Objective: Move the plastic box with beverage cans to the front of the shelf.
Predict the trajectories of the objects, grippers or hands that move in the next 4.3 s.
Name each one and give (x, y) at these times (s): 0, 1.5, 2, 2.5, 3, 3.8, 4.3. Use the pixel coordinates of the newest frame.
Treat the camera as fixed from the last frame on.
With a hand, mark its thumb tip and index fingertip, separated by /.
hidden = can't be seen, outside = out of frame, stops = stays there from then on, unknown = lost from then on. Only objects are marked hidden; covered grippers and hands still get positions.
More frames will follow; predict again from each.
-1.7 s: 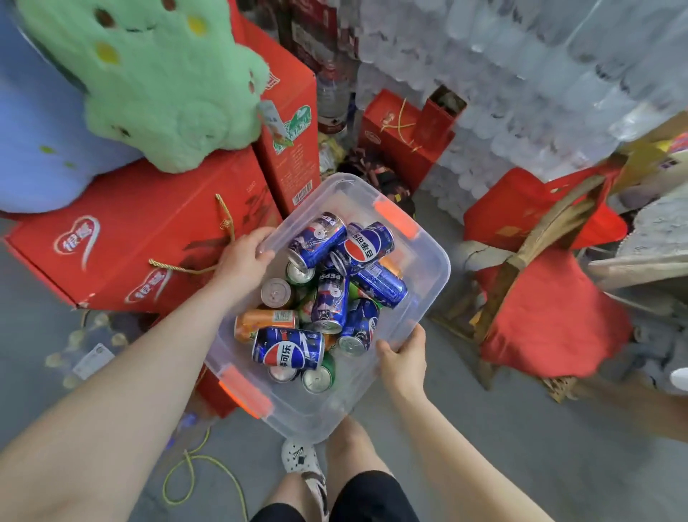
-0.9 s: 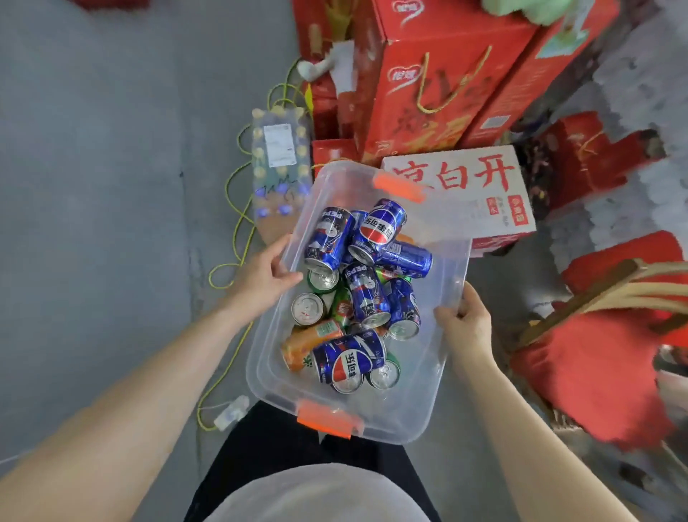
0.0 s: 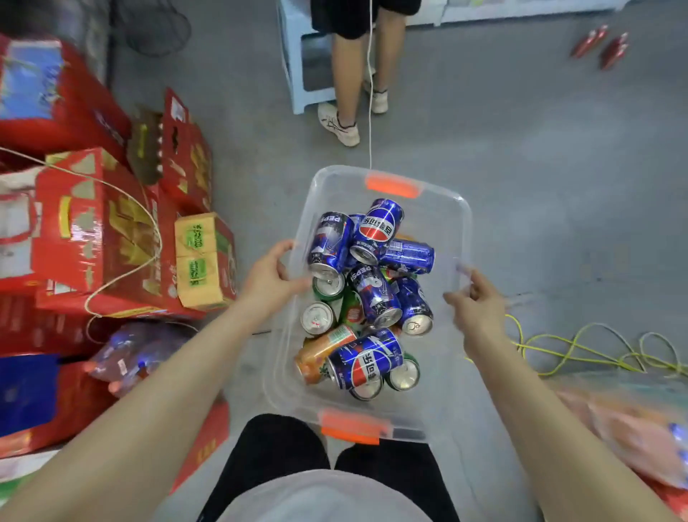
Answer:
clear plastic box with orange latches: (368, 305) outside outside outside outside outside outside
blue Pepsi can: (376, 229) outside outside outside outside outside outside
blue Pepsi can: (375, 295) outside outside outside outside outside outside
blue Pepsi can: (329, 243) outside outside outside outside outside outside
blue Pepsi can: (365, 360) outside outside outside outside outside outside
blue Pepsi can: (406, 256) outside outside outside outside outside outside
blue Pepsi can: (412, 305) outside outside outside outside outside outside
blue Pepsi can: (365, 385) outside outside outside outside hidden hidden
left hand: (310, 281)/(298, 244) outside outside outside outside outside outside
right hand: (448, 298)/(454, 269) outside outside outside outside outside outside

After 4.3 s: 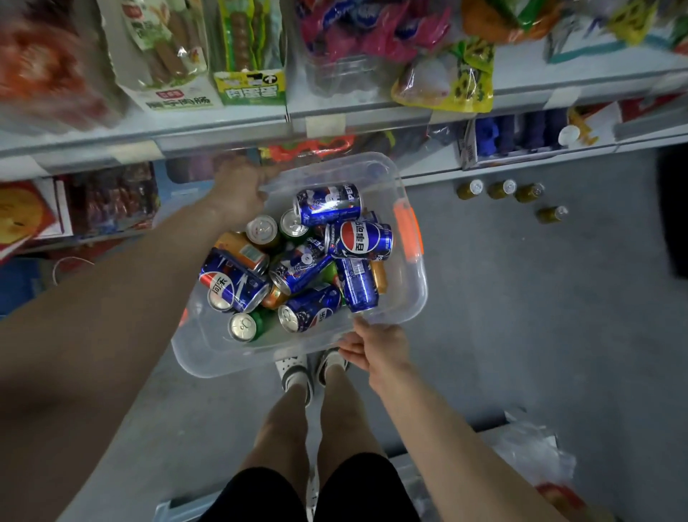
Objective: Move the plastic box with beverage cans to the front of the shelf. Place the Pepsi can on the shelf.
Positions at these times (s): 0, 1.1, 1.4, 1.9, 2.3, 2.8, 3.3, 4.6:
blue Pepsi can: (360, 239) (352, 245) (387, 261) outside hidden hidden hidden hidden
blue Pepsi can: (301, 265) (314, 265) (307, 275) (397, 208) hidden hidden hidden hidden
left hand: (265, 191)/(283, 160) (311, 285)/(292, 252) (321, 314)/(285, 261) (426, 220)/(384, 105) unknown
right hand: (355, 322)/(352, 330) (352, 271)/(364, 227) (359, 280)/(393, 243) outside unknown

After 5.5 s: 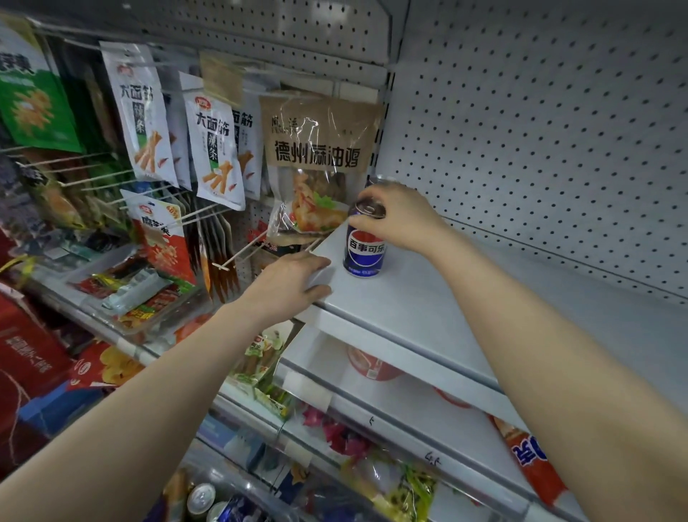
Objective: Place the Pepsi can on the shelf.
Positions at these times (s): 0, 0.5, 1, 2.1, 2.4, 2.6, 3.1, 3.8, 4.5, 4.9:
blue Pepsi can: (244, 520) (244, 520) (244, 520) outside outside outside outside (472, 307) (434, 230) (441, 211)
blue Pepsi can: outside outside hidden outside outside outside outside (341, 331) (378, 281) (413, 288)
left hand: (330, 286)/(329, 256) (269, 314)/(274, 287) (159, 514)/(167, 486) outside outside outside outside/(168, 498) (366, 356)/(337, 288) (397, 298)/(362, 242) (434, 306)/(401, 249)
right hand: (348, 219)/(357, 202) (325, 260)/(335, 222) outside/(244, 501) outside outside outside outside/(275, 476) (453, 306)/(496, 269) (422, 234)/(443, 204) (425, 240)/(413, 236)

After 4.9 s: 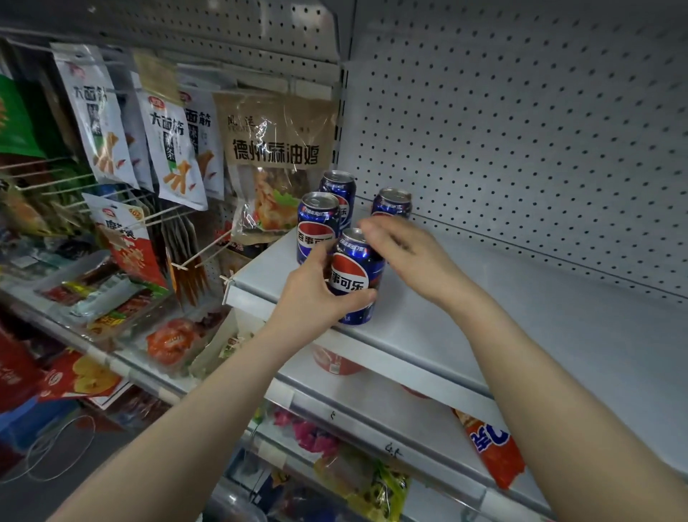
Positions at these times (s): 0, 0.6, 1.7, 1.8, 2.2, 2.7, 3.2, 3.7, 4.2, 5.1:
blue Pepsi can: (355, 277) (379, 255) (376, 244) stops
blue Pepsi can: outside outside outside outside outside outside outside outside outside (432, 304)
blue Pepsi can: outside outside outside outside outside outside outside outside outside (323, 325)
left hand: (375, 294)/(346, 240) (332, 238)/(301, 199) (257, 297)/(256, 254) (228, 332)/(233, 290) outside/(132, 512) outside outside outside outside (338, 316)/(325, 267)
right hand: (362, 228)/(355, 226) (371, 233)/(375, 215) (337, 291)/(352, 252) (311, 337)/(327, 295) outside/(226, 513) outside outside/(215, 515) outside/(208, 520) outside/(240, 491) (429, 271)/(467, 251)

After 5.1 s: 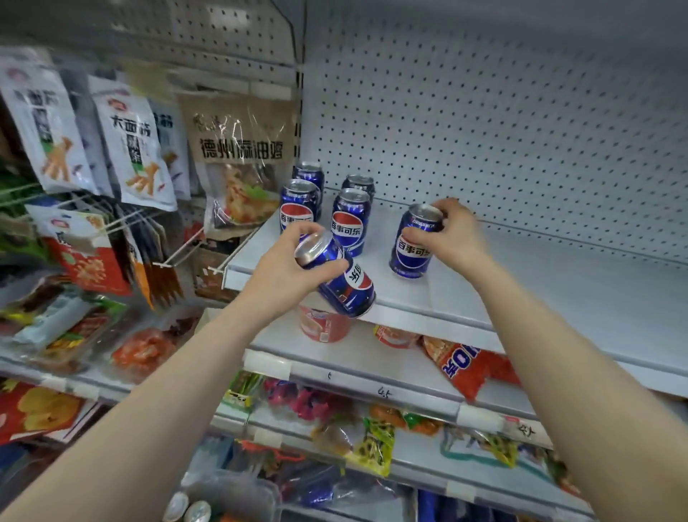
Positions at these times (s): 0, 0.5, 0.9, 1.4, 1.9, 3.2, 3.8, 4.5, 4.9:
blue Pepsi can: (416, 241) (401, 213) (408, 203) stops
blue Pepsi can: (335, 273) (343, 254) (369, 253) (405, 240) (390, 234) hidden hidden hidden hidden
left hand: (348, 262)/(327, 231) (349, 241)/(334, 213) (368, 242)/(344, 227) (347, 234)/(355, 196) (340, 229)/(358, 194) outside/(124, 507) outside outside outside
right hand: (402, 230)/(426, 213) (395, 207)/(409, 191) (389, 235)/(381, 249) (399, 233)/(403, 202) (392, 227)/(388, 197) (220, 511)/(223, 472) outside outside/(184, 514) outside/(197, 511)

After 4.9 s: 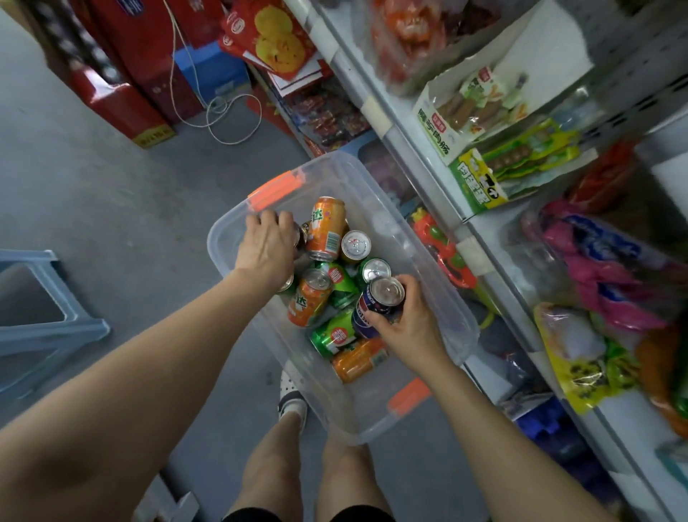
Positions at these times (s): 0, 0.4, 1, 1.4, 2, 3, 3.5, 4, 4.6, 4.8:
blue Pepsi can: (377, 307) (427, 344) outside hidden hidden hidden hidden hidden hidden hidden
blue Pepsi can: (295, 237) (343, 282) (579, 396) hidden hidden hidden hidden hidden hidden hidden
left hand: (289, 245)/(283, 224) (334, 258)/(332, 229) (684, 311)/(620, 229) unknown
right hand: (365, 314)/(390, 282) (426, 318)/(443, 292) outside unknown

